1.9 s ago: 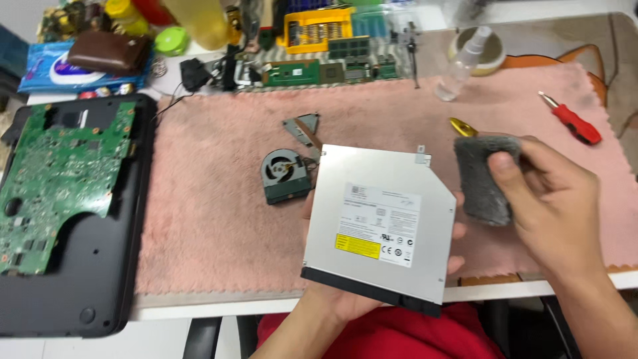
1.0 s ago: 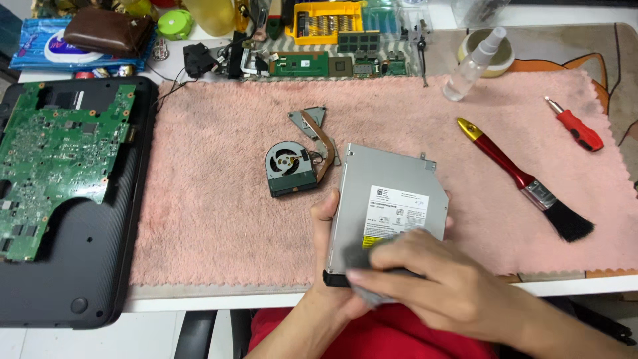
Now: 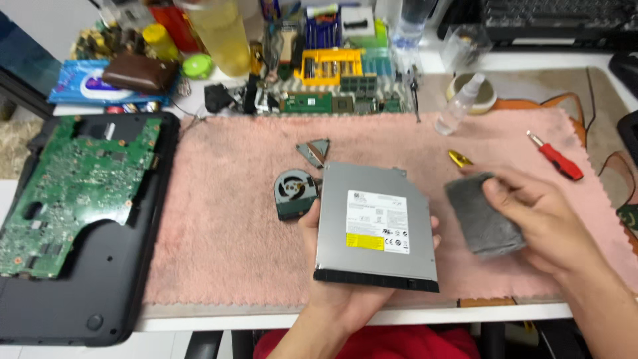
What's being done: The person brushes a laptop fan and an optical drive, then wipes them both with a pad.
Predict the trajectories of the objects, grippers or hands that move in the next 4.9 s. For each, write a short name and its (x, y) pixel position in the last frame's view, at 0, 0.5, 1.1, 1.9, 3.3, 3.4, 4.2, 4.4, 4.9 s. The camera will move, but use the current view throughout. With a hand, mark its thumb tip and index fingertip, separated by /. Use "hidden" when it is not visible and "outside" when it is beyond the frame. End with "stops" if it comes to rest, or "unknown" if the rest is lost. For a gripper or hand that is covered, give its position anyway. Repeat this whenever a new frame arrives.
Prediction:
silver optical drive: (377, 225) (401, 224) (570, 218) (562, 131) (383, 180) stops
gray cleaning pad: (482, 214) hidden hidden (460, 234) (460, 234) (460, 234) (490, 218) (536, 180) (516, 162)
left hand: (321, 198)/(398, 176) (372, 214)/(431, 191) (617, 245)/(485, 128) (295, 227)/(300, 216) (309, 222)/(289, 147) (311, 221)/(292, 150) (307, 223)/(294, 150) (314, 222)/(299, 143) (378, 227)/(369, 120)
right hand: (484, 186)/(464, 174) (573, 243)/(462, 192) (622, 263)/(611, 193) (602, 114)/(589, 106) (438, 190)/(432, 173) (442, 198)/(438, 179) (470, 222)/(468, 191) (528, 182)/(517, 151) (491, 177)/(512, 142)

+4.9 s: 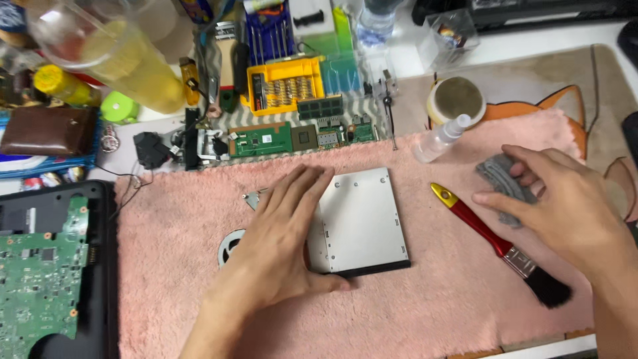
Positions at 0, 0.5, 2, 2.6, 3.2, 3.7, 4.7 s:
gray cleaning pad: (506, 186) (481, 210) (309, 238) (285, 225) (268, 211) (257, 225) (358, 235)
laptop fan with copper heatsink: (237, 249) (237, 249) (237, 249) (237, 249) (237, 249) (237, 249) (250, 279)
left hand: (354, 296)/(331, 173) (346, 299)/(329, 159) (316, 278)/(254, 229) (277, 287)/(189, 268) (270, 284)/(187, 261) (273, 281)/(200, 261) (187, 280)/(235, 240)
right hand: (479, 201)/(502, 153) (483, 226)/(459, 193) (341, 248)/(302, 249) (314, 238)/(281, 229) (293, 209)/(264, 206) (291, 215)/(259, 225) (370, 227)/(364, 200)

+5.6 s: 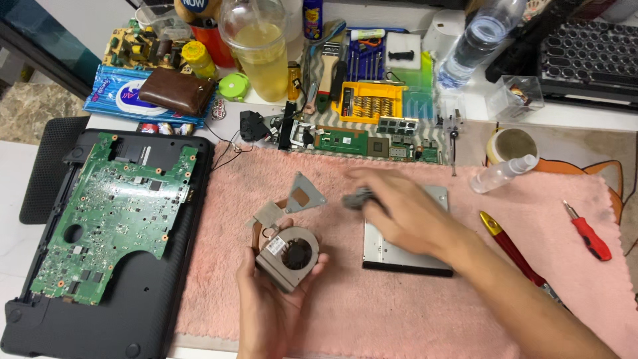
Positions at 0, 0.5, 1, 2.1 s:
gray cleaning pad: (360, 198) (330, 193) (390, 199) (473, 262)
laptop fan with copper heatsink: (289, 256) (289, 255) (302, 244) (333, 223)
left hand: (246, 246)/(284, 222) (253, 248)/(291, 230) (273, 230)/(306, 214) (322, 238)/(322, 207)
right hand: (368, 202)/(348, 184) (335, 198)/(322, 164) (389, 196)/(381, 184) (481, 266)/(471, 234)

